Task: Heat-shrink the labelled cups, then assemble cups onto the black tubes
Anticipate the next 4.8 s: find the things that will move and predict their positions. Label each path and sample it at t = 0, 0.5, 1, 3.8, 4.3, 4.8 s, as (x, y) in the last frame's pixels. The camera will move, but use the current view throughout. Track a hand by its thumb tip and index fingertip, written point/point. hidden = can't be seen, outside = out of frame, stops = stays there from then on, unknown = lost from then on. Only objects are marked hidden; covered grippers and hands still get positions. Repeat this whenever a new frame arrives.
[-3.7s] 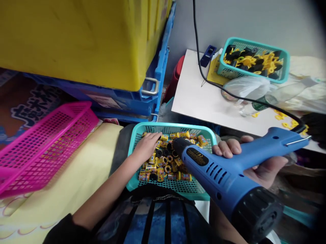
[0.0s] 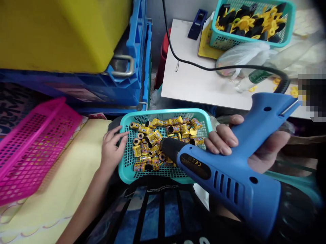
blue heat gun: (234, 176) (229, 168) (237, 175) (283, 189) (265, 181) (249, 174)
left hand: (126, 136)/(128, 134) (126, 134)/(127, 130) (124, 135)/(125, 129) (124, 130)/(114, 120) (128, 130)/(122, 118) (127, 130)/(122, 121)
right hand: (281, 133)/(239, 122) (272, 132)/(233, 120) (290, 134)/(234, 123) outside/(299, 120) unknown

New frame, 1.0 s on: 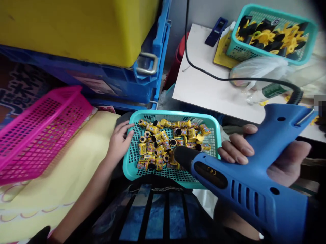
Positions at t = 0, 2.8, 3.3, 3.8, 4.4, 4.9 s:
blue heat gun: (253, 186) (303, 207) (285, 197) (268, 187) (255, 189) (295, 208)
left hand: (132, 131)/(134, 125) (133, 126)/(124, 114) (136, 126)/(131, 114) (136, 126)/(131, 116) stops
right hand: (318, 153)/(254, 134) outside unknown

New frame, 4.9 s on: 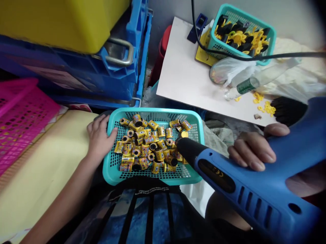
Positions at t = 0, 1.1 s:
blue heat gun: (265, 195) (252, 198)
right hand: outside/(277, 132) outside/(265, 137)

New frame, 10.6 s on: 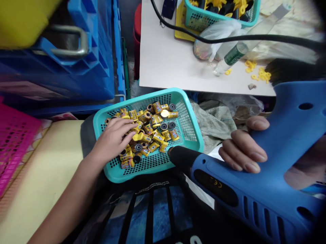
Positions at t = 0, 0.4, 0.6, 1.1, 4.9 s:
blue heat gun: (270, 198) (268, 193) (261, 168) (269, 156) hidden
left hand: (134, 133)/(137, 126) (134, 132)/(136, 125) (147, 121)/(150, 116) (165, 141)/(166, 137) (101, 124)/(94, 118)

